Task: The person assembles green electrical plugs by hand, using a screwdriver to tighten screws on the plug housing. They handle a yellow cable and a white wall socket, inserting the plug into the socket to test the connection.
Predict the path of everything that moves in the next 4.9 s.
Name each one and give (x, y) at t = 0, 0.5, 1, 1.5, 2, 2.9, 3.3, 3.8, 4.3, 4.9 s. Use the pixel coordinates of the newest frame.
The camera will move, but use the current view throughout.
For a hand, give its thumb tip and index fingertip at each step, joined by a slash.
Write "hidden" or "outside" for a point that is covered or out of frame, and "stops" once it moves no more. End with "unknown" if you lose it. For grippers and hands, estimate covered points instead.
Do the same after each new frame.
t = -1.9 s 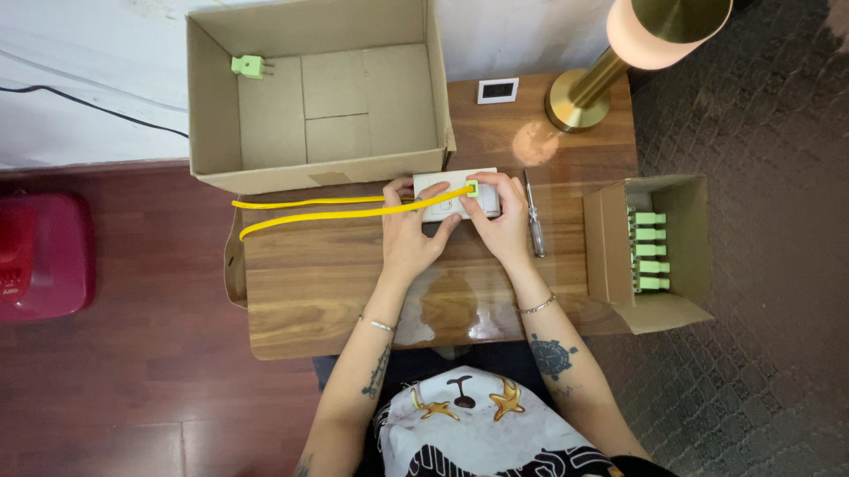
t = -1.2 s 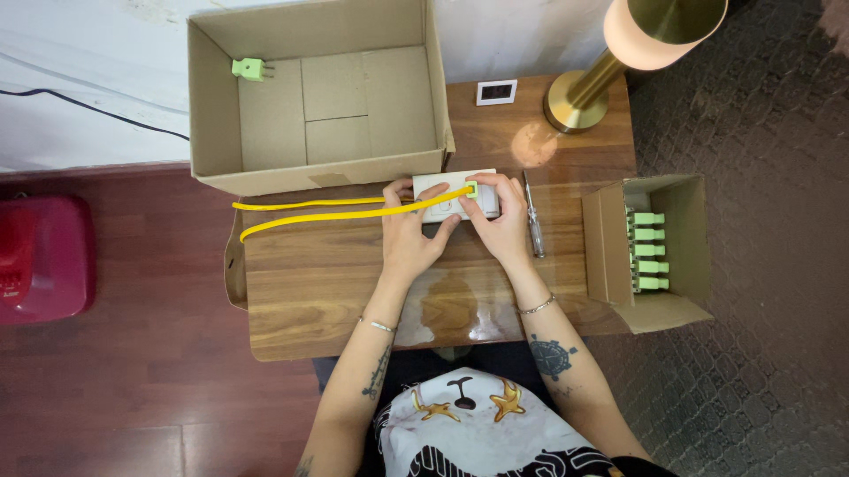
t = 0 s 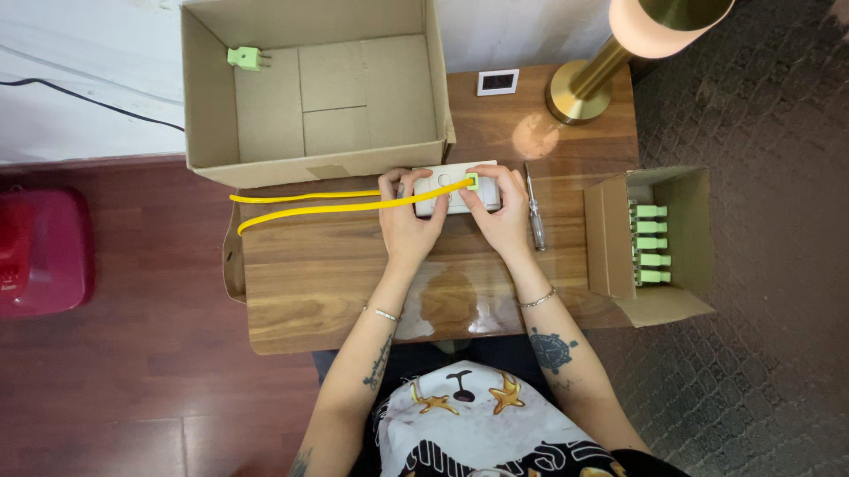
green two-pin plug: (472, 182) (472, 181) (471, 184) (471, 183) (474, 183) (470, 249) stops
yellow cable: (325, 208) (325, 208) (325, 208) (325, 208) (326, 212) (323, 239) stops
clear-handled screwdriver: (535, 208) (535, 208) (535, 208) (535, 208) (535, 208) (535, 208) (535, 208) (533, 211) (531, 230) (495, 234)
left hand: (446, 197)/(429, 175) (453, 195)/(432, 172) (465, 210)/(440, 173) (465, 210)/(442, 172) (464, 211)/(441, 172) (470, 276)/(470, 273) (468, 257)/(466, 242) stops
right hand: (461, 189)/(472, 173) (461, 189)/(471, 173) (460, 197)/(465, 171) (459, 196)/(459, 175) (464, 192)/(464, 175) (472, 260)/(471, 239) (500, 250)/(505, 234) (532, 230)/(548, 230) (519, 227)/(530, 223) (488, 232)/(494, 221)

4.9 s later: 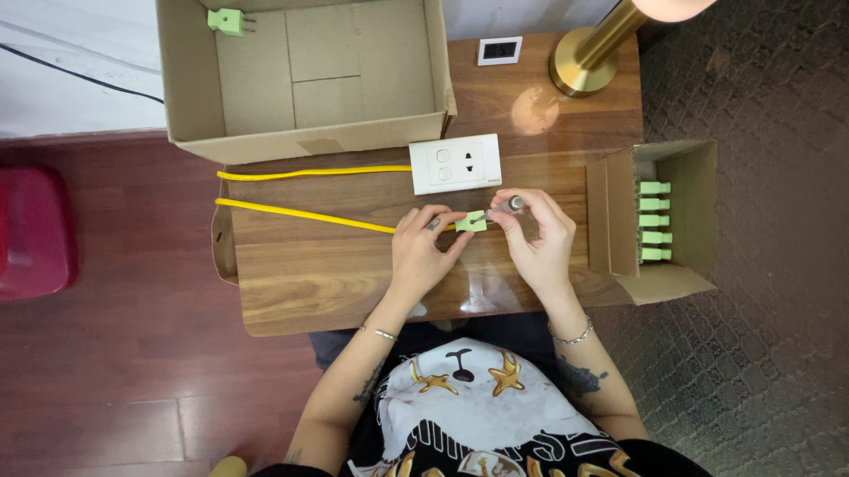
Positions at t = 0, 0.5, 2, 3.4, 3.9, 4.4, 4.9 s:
clear-handled screwdriver: (499, 211) (492, 214) (487, 216) (477, 218) (481, 220) stops
right hand: (490, 209)/(497, 197) (474, 213)/(485, 204) (471, 238)/(475, 201) (481, 224)/(463, 197) (475, 224)/(470, 213) (477, 220)/(468, 202) (486, 217)/(473, 203)

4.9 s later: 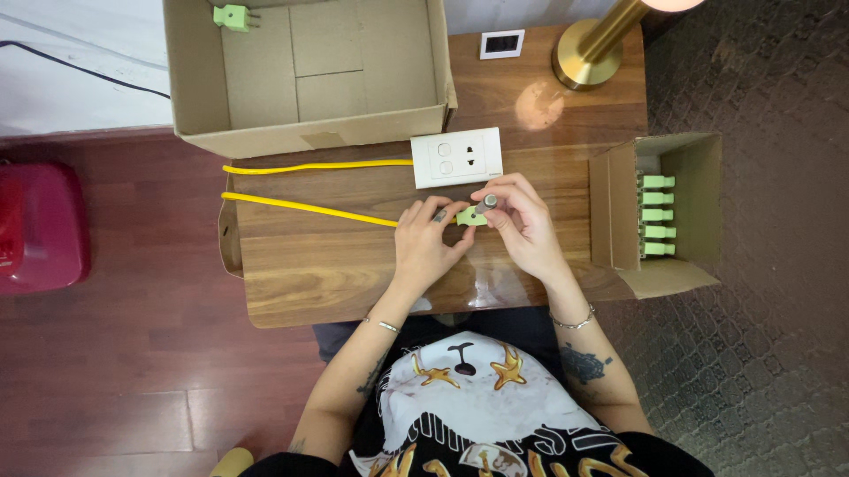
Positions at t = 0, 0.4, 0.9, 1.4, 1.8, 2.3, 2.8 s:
clear-handled screwdriver: (484, 207) (494, 206) (564, 173) (538, 162) stops
right hand: (487, 208)/(474, 194) (497, 206)/(485, 190) (554, 173)/(569, 166) (538, 187)/(546, 182) (531, 191)/(531, 187) (510, 203)/(503, 197) (477, 237)/(479, 217)

